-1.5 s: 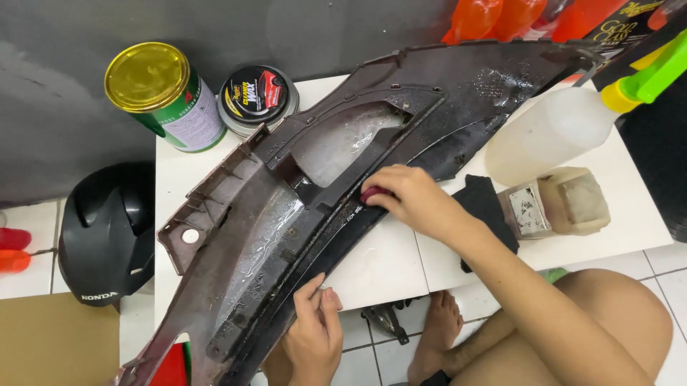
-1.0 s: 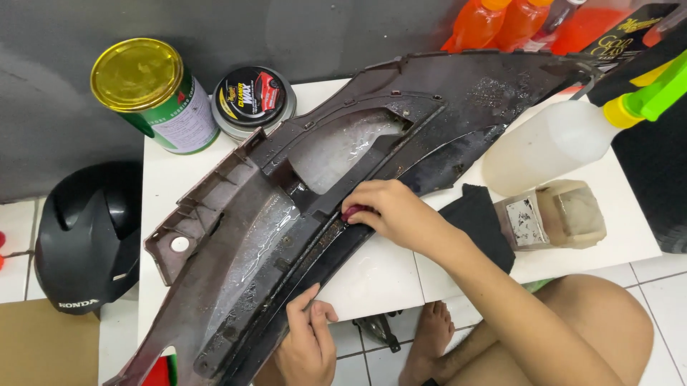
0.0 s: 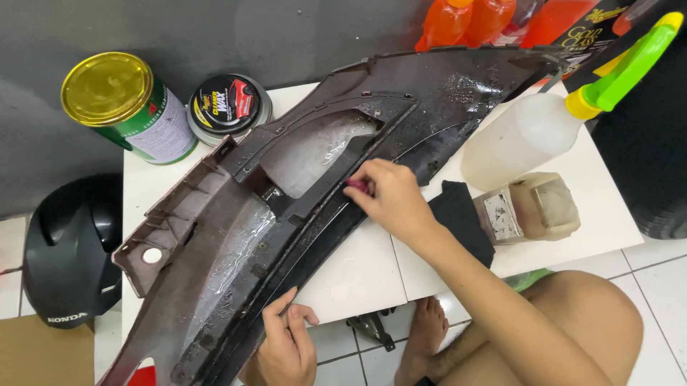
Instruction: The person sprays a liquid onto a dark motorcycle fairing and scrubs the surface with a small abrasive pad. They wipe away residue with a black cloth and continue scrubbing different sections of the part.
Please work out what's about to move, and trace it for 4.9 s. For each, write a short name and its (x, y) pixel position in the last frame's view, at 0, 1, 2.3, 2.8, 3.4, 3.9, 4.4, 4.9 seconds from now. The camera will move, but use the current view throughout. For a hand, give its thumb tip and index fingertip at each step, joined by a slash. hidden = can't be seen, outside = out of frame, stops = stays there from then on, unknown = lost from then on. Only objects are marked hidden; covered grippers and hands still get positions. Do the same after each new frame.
small magenta scrubbing pad: (360, 187) (380, 178) (341, 208) (324, 219) (306, 243) (267, 299) (268, 292) (297, 251)
left hand: (293, 311)/(290, 290) (298, 311)/(295, 291) outside outside (330, 350)/(315, 350) (331, 367)/(316, 350) (321, 368)/(310, 351) (314, 372)/(302, 362)
right hand: (347, 191)/(356, 190) (379, 181)/(373, 180) (337, 214)/(330, 209) (319, 226)/(318, 216) (302, 249)/(299, 244) (259, 304)/(256, 302) (267, 295)/(263, 295) (290, 258)/(288, 250)

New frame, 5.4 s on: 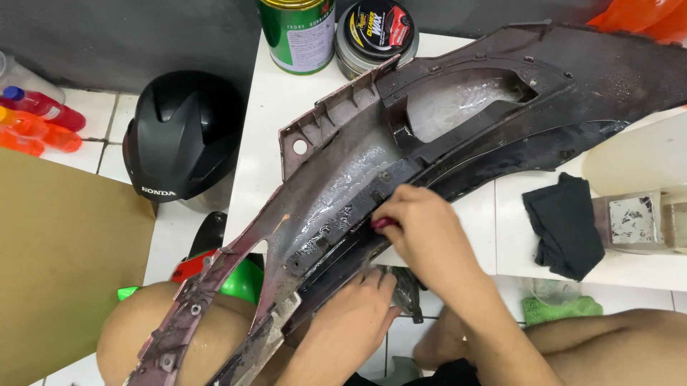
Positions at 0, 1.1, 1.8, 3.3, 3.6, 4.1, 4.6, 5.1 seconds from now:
small magenta scrubbing pad: (384, 223) (348, 251) hidden (331, 224) (300, 258) (364, 210) (344, 237) (371, 210)
left hand: (397, 310)/(388, 288) (398, 334)/(400, 323) (394, 335)/(397, 312) (409, 359)/(399, 333) (402, 327)/(391, 305) (399, 314)/(389, 294) (393, 310)/(395, 301) (399, 307)/(407, 311)
right hand: (382, 227)/(374, 223) (372, 266)/(345, 248) (326, 306)/(324, 306) (328, 224)/(325, 222) (290, 268)/(283, 257) (356, 213)/(355, 208) (343, 244)/(338, 232) (357, 215)/(359, 206)

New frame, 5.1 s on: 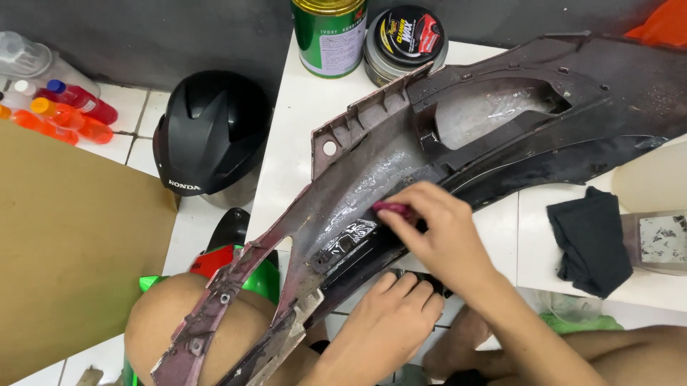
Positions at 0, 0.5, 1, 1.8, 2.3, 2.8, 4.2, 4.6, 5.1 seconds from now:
small magenta scrubbing pad: (394, 211) (432, 182) (415, 193) (417, 195) (422, 187) (448, 174) (500, 140) (494, 143) (456, 157)
left hand: (416, 309)/(424, 314) (435, 298)/(420, 301) stops
right hand: (381, 216)/(383, 207) (426, 186)/(423, 175) (414, 198)/(408, 182) (417, 201)/(407, 187) (426, 194)/(416, 179) (446, 178)/(440, 166) (491, 139)/(491, 134) (486, 141)/(484, 136) (450, 157)/(447, 152)

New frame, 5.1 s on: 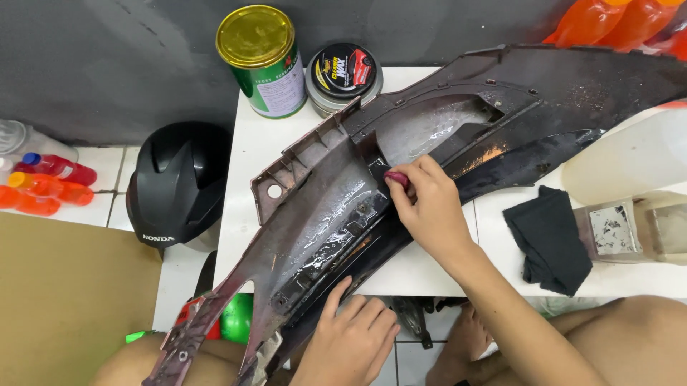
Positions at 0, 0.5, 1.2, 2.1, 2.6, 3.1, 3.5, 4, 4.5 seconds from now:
dark motorcycle fairing: (382, 188) (382, 187) (385, 184) (368, 196) (370, 191) (370, 191) (372, 190) (363, 193) (366, 192)
small magenta scrubbing pad: (397, 179) (370, 206) (418, 175) (408, 191) (425, 168) (413, 181) (432, 172) (449, 160) (426, 167)
left hand: (396, 324)/(383, 329) (396, 325)/(385, 329) (358, 306)/(332, 279) (332, 324)/(318, 323) (425, 360)/(410, 350) (411, 298)/(421, 279) (371, 282)/(379, 267) (351, 288)/(370, 273) (369, 278)/(373, 271)
right hand: (391, 180)/(388, 176) (374, 208)/(364, 201) (412, 177)/(411, 172) (408, 198)/(400, 185) (419, 172)/(416, 165) (413, 187)/(407, 174) (434, 177)/(427, 167) (447, 163)/(444, 156) (427, 172)/(422, 161)

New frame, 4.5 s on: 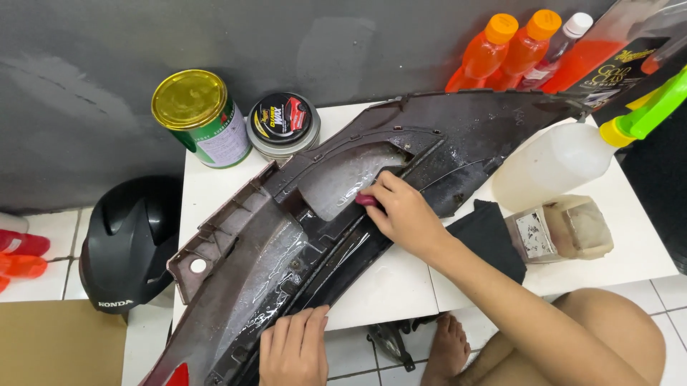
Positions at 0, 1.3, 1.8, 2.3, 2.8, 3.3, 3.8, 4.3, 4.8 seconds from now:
small magenta scrubbing pad: (367, 199) (336, 227) (320, 214) (326, 205) (317, 216) (330, 226) (360, 232) (364, 233) (356, 249)
left hand: (320, 315)/(324, 308) (307, 326)/(328, 304) (315, 319)/(327, 305) (315, 318)/(326, 306) (313, 318)/(327, 305) (311, 325)/(328, 304) (305, 331)/(328, 305) (307, 326)/(329, 304) (309, 326)/(328, 305)
right hand: (368, 203)/(362, 194) (338, 229)/(327, 227) (316, 218)/(316, 220) (318, 212)/(324, 214) (313, 218)/(312, 220) (330, 229)/(324, 229) (358, 234)/(350, 233) (368, 233)/(358, 236) (356, 253)/(344, 243)

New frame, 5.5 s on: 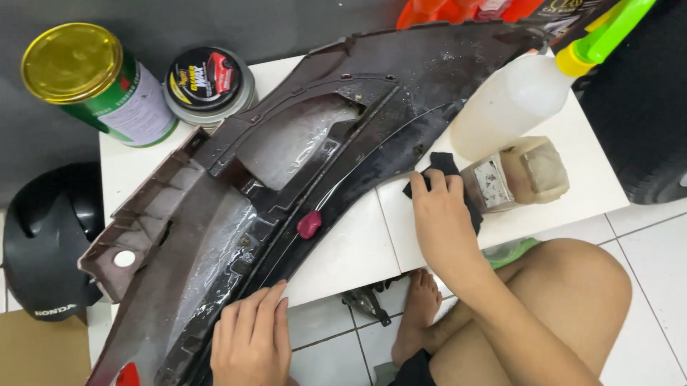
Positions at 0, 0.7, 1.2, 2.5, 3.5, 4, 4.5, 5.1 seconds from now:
dark motorcycle fairing: (263, 204) (260, 209) (257, 214) (261, 217) stops
black cloth: (443, 182) (278, 214) (279, 197) (303, 229) (302, 209) (313, 217) (310, 221) (302, 201)
left hand: (279, 294)/(281, 283) (286, 300)/(285, 283) (286, 300)/(284, 285) (276, 314)/(283, 284) (270, 311)/(282, 288) (272, 312)/(283, 286) (273, 314)/(282, 286) (273, 320)/(283, 287)
right hand: (442, 211)/(417, 175) (286, 185)/(270, 174) (312, 203)/(272, 182) (289, 190)/(292, 193) (283, 170)/(272, 164) (288, 184)/(287, 186) (291, 187)/(281, 184) (301, 173)/(274, 183)

